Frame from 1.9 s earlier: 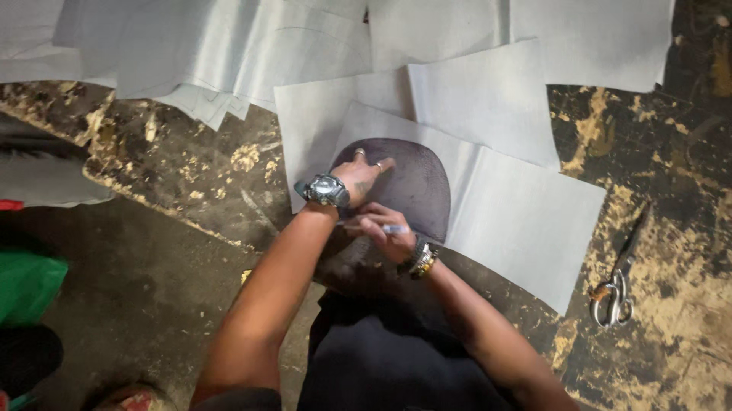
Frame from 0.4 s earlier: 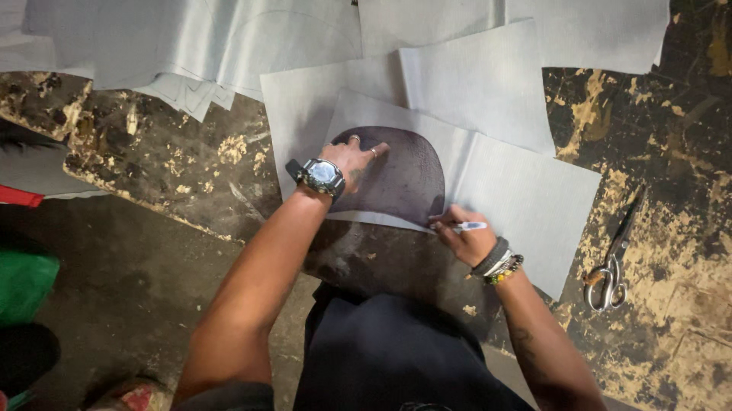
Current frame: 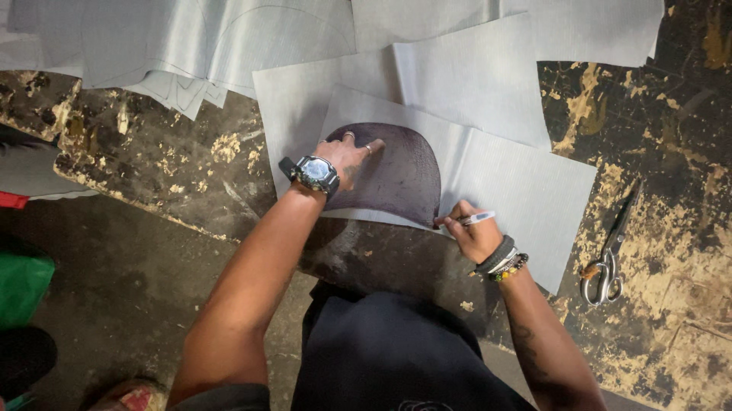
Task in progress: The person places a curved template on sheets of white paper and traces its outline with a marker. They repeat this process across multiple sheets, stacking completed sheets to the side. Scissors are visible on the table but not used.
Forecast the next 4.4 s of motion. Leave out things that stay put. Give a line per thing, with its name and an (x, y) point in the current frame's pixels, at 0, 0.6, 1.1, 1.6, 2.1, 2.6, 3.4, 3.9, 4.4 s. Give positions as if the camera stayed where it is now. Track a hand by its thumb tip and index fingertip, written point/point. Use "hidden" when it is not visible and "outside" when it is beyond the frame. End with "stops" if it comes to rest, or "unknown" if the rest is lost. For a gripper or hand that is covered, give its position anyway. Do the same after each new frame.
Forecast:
dark purple curved template: (382, 171) (409, 200) (437, 216) (478, 205) (459, 205) stops
white marker pen: (467, 219) (513, 229) (492, 246) (524, 241) (514, 230) (559, 254) (529, 265) (525, 263) (533, 227)
white creased paper sheet: (454, 180) (466, 188) (449, 192) (440, 190) (411, 167) stops
left hand: (343, 184)/(382, 141) (406, 225)/(424, 185) (346, 162)/(324, 154) (334, 166)/(324, 164) (390, 179)/(391, 160) (479, 240)/(473, 196) (481, 241)/(470, 196) (479, 245)/(468, 196) (477, 248)/(469, 198)
right hand: (447, 218)/(454, 224) (500, 226)/(503, 209) (459, 252)/(487, 226) (493, 239)/(521, 220) (479, 237)/(505, 213) (526, 246)/(553, 227) (498, 266)/(520, 244) (496, 266)/(514, 244) (518, 214)/(506, 197)

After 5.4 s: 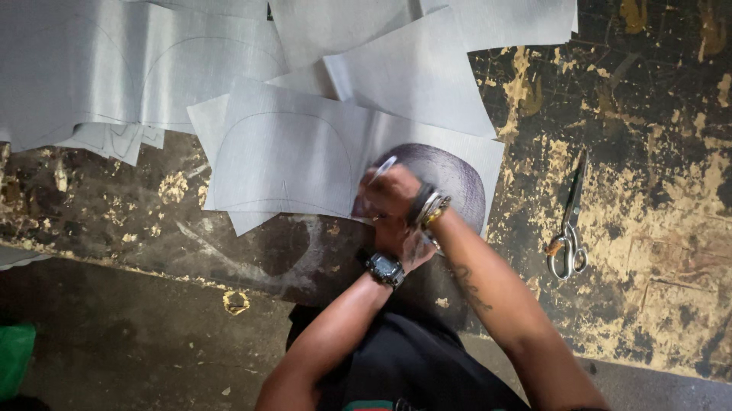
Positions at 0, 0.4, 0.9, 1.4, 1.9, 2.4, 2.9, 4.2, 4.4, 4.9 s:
dark purple curved template: (421, 194) (421, 204) (420, 197) (427, 193) (427, 193) (425, 195) (425, 191) (421, 300) stops
white marker pen: (379, 172) (461, 144) (495, 269) (451, 241) (399, 219) (419, 220) (523, 272) (559, 289) (559, 291) (487, 162)
white creased paper sheet: (363, 167) (363, 167) (363, 167) (363, 167) (363, 167) (363, 167) (363, 167) (298, 142) (187, 105) (151, 86)
white creased paper sheet: (344, 102) (344, 102) (344, 102) (344, 102) (344, 102) (344, 102) (344, 102) (344, 102) (344, 102) (369, 149)
left hand: (440, 236)/(427, 202) (449, 240)/(428, 193) (448, 238)/(428, 192) (445, 199)/(434, 188) (442, 173)/(417, 183) (426, 183)/(433, 177) (439, 188)/(418, 195) (168, 120)/(151, 115) (121, 90)/(13, 64) (277, 144)/(246, 117)
right hand: (366, 188)/(364, 190) (441, 148)/(444, 148) (481, 255)/(488, 256) (421, 249)/(416, 242) (377, 224)/(381, 217) (400, 224)/(402, 218) (501, 268)/(498, 271) (542, 277)/(535, 276) (542, 278)/(537, 274) (467, 165)/(491, 147)

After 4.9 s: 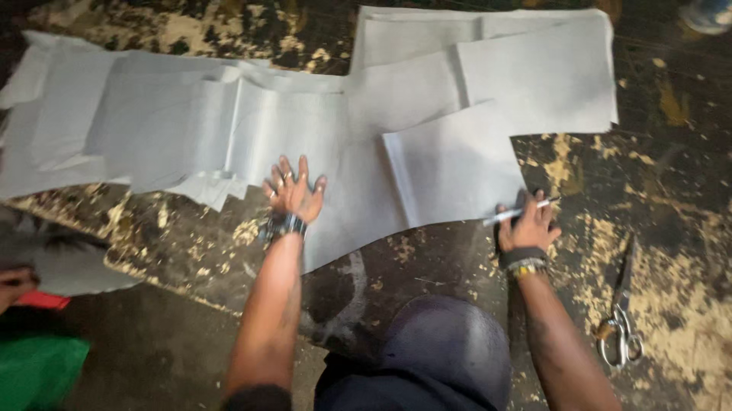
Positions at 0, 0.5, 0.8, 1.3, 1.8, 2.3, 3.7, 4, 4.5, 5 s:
dark purple curved template: (446, 348) (446, 348) (446, 348) (444, 335) (452, 341) (453, 342) (449, 347) (469, 356) (501, 378) (392, 220)
white marker pen: (522, 209) (554, 237) (618, 296) (576, 307) (560, 304) (560, 302) (504, 352) (564, 327) (548, 330) (562, 289)
white creased paper sheet: (399, 180) (418, 197) (473, 219) (476, 215) (473, 221) stops
left hand: (324, 180)/(301, 157) (271, 165)/(241, 154) (272, 158)/(242, 146) (429, 305)/(406, 269) (444, 329)/(419, 288) (447, 324)/(421, 283) (445, 339)/(427, 300) (453, 347)/(431, 306) (459, 358)/(452, 328) (417, 257)/(401, 220)
right hand: (501, 210)/(527, 194) (538, 234)/(555, 233) (591, 285)/(613, 289) (561, 294)/(586, 294) (539, 292)/(559, 290) (538, 291)/(557, 290) (499, 333)/(503, 331) (560, 311)/(540, 316) (530, 324)/(519, 335) (557, 272)/(538, 271)

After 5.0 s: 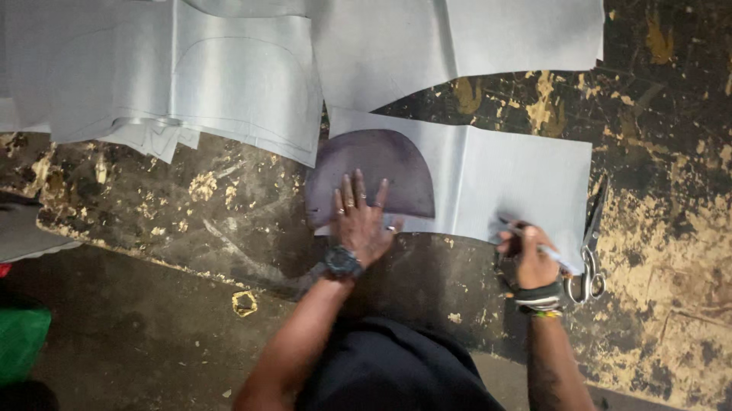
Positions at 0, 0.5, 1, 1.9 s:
white marker pen: (538, 244) (471, 226) (471, 225) (457, 213)
left hand: (398, 216)/(381, 176) (418, 209)/(395, 176) stops
right hand: (534, 228)/(515, 227) (457, 220)/(466, 200) (453, 224)/(465, 202) (446, 214)/(446, 191)

